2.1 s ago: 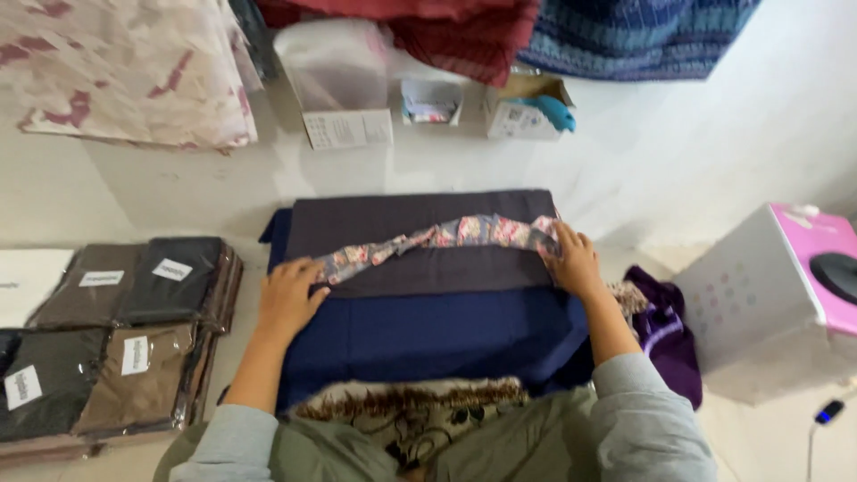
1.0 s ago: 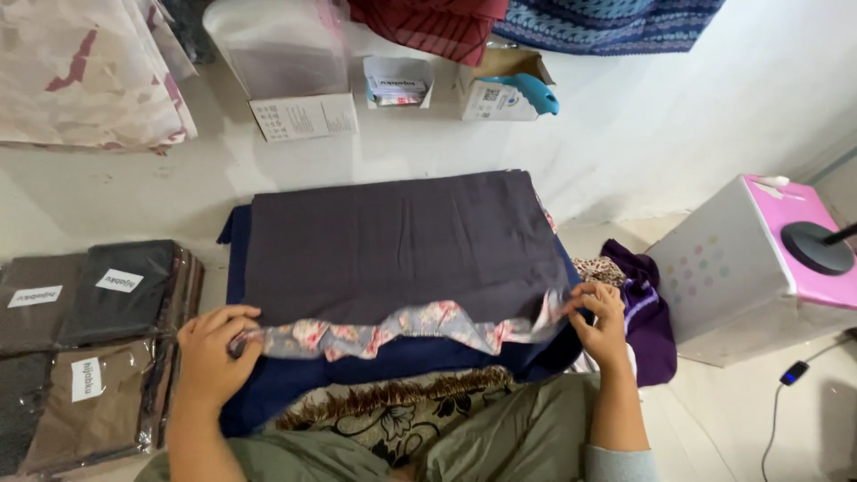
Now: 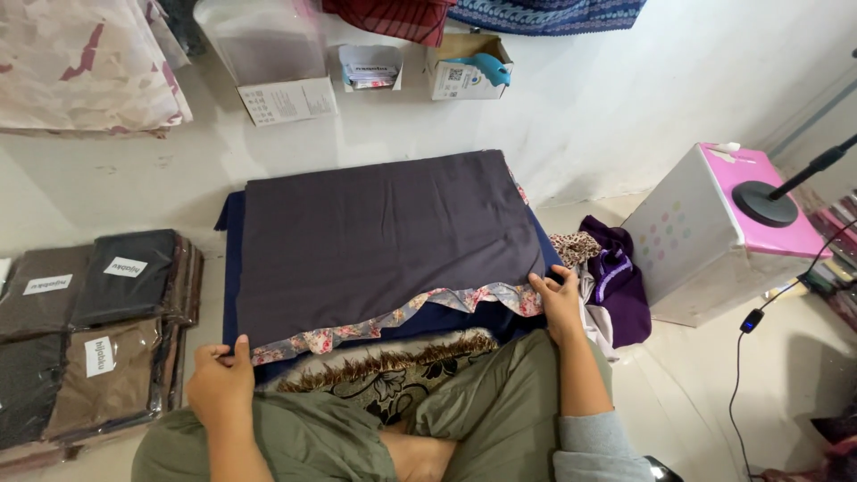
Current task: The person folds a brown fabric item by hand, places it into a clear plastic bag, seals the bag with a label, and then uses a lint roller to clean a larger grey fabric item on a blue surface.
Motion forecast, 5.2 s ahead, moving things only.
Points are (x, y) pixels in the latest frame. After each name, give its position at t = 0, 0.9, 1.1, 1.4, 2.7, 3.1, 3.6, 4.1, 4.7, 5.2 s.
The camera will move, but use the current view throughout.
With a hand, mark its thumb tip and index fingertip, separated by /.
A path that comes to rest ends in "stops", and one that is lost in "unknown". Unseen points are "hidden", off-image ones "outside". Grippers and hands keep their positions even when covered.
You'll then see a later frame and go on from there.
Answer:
dark grey fabric with floral ruffle trim: (388, 246) (384, 253) (381, 237) (375, 189) (391, 234) (389, 234) (390, 234) (395, 235) (390, 238) (384, 237)
blue-handled lint roller: (483, 67) (483, 67) (483, 67) (483, 67) (483, 67) (483, 67) (483, 67) (483, 67) (483, 67) (493, 35)
left hand: (240, 341)/(226, 354) (255, 343)/(242, 327) (240, 305)/(241, 286) (217, 179)/(205, 160) (373, 300)/(370, 318) (397, 306)/(399, 297) (407, 299)/(401, 262) (416, 316)/(418, 299) (428, 337)/(434, 295) (398, 323)/(400, 291)
right hand: (533, 276)/(550, 267) (531, 290)/(529, 280) (542, 256)/(536, 242) (533, 148)/(535, 130) (480, 274)/(463, 246) (453, 296)/(443, 295) (432, 290)/(422, 285) (455, 299)/(441, 293) (470, 182)/(471, 175) (515, 71)/(524, 39)

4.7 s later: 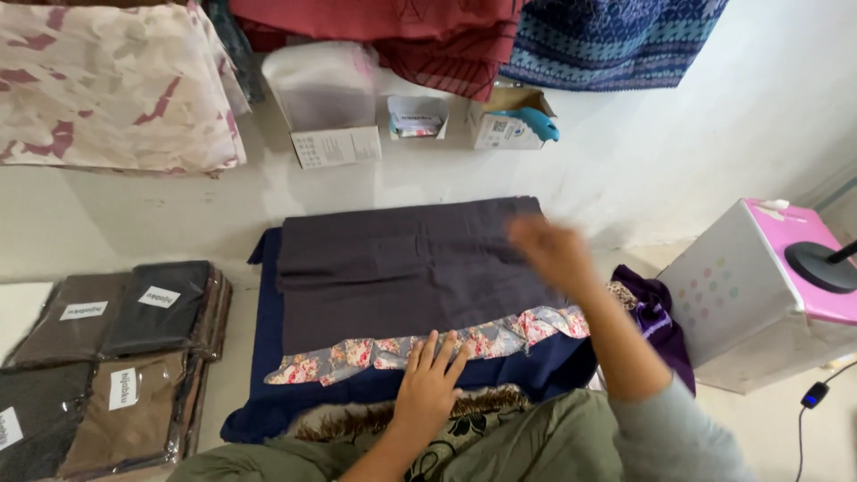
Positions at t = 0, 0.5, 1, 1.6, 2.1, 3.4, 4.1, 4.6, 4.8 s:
blue-handled lint roller: (533, 122) (539, 92) (362, 301) (556, 280) (407, 315) (563, 93) (541, 125) stops
left hand: (461, 390)/(469, 346) (437, 377)/(438, 342) (306, 338)/(308, 337) (299, 364)/(296, 333) (332, 331)/(333, 311) (333, 342)/(324, 320) (332, 363)/(333, 354) (326, 382)/(324, 356) (344, 383)/(330, 344)
right hand: (515, 234)/(514, 225) (562, 127)/(571, 97) (414, 302)/(384, 286) (611, 276)/(575, 262) (457, 307)/(430, 295) (588, 146)/(601, 114) (480, 367)/(471, 326) (496, 340)/(484, 333) (493, 316)/(492, 317)

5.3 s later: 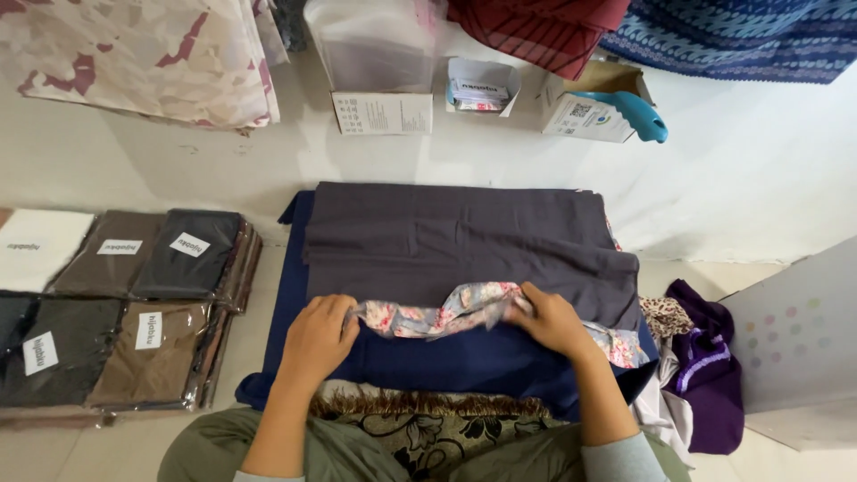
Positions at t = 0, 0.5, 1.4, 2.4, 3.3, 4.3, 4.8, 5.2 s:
dark grey fabric with floral ruffle trim: (466, 261) (463, 262) (452, 235) (441, 452) (446, 385) (432, 293) (433, 314) (425, 326)
left hand: (356, 320)/(353, 311) (312, 329)/(335, 303) (331, 209)/(324, 204) (249, 391)/(243, 399) (255, 337)/(262, 304) (295, 267)/(281, 269) (294, 358)/(288, 390) (257, 366)/(247, 396)
right hand: (512, 313)/(523, 305) (633, 341)/(621, 319) (591, 222)/(602, 216) (642, 415)/(661, 408) (760, 374)/(788, 377) (613, 278)/(632, 273) (579, 360)/(610, 366) (587, 360)/(607, 360)

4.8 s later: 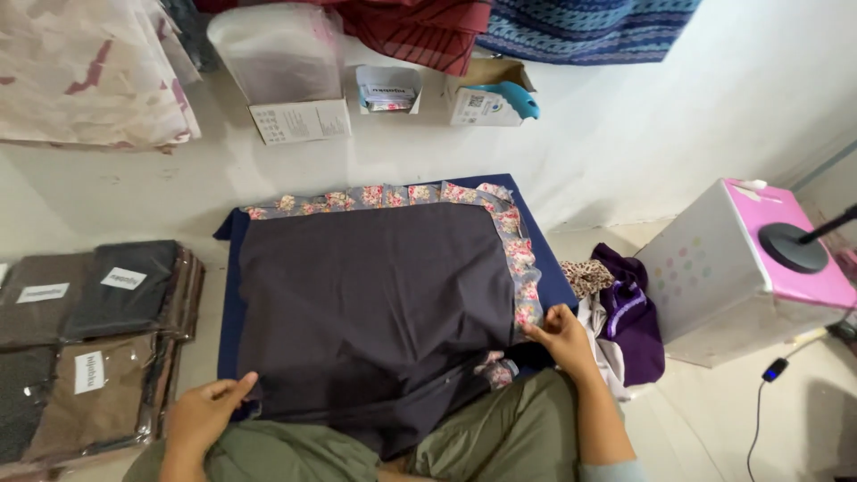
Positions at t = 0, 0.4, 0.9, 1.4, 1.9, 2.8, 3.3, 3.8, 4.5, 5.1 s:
dark grey fabric with floral ruffle trim: (386, 305) (380, 317) (391, 318) (383, 299) (396, 278) (380, 291) (388, 282) (394, 289) stops
blue-handled lint roller: (512, 98) (512, 98) (512, 98) (512, 98) (505, 73) (257, 224) (384, 338) (327, 192) (428, 255) (451, 295)
left hand: (252, 371)/(250, 405) (213, 386)/(206, 417) (219, 396)/(210, 427) (287, 303)/(261, 278) (297, 298)/(272, 279) (211, 291)/(217, 280) (293, 295)/(289, 275) (305, 301)/(291, 276) stops
right hand: (526, 325)/(553, 324) (533, 324)/(550, 321) (565, 326)/(569, 314) (462, 285)/(462, 253) (510, 74)/(532, 62) (278, 250)/(275, 228) (413, 373)/(404, 333) (337, 219)/(340, 199) (440, 290)/(444, 261) (466, 343)/(467, 306)

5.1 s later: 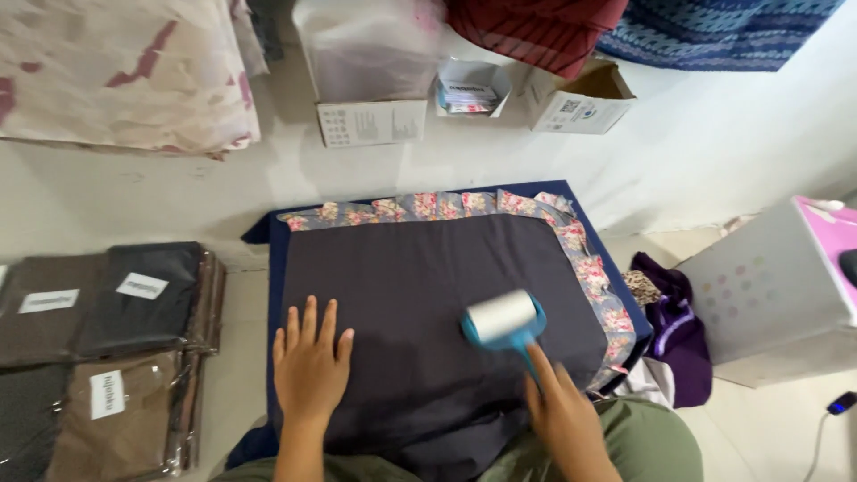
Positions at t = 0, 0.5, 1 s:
blue-handled lint roller: (508, 325) (501, 222) (562, 335)
right hand: (525, 380)/(528, 339) (512, 256)/(517, 232) (582, 387)/(584, 347)

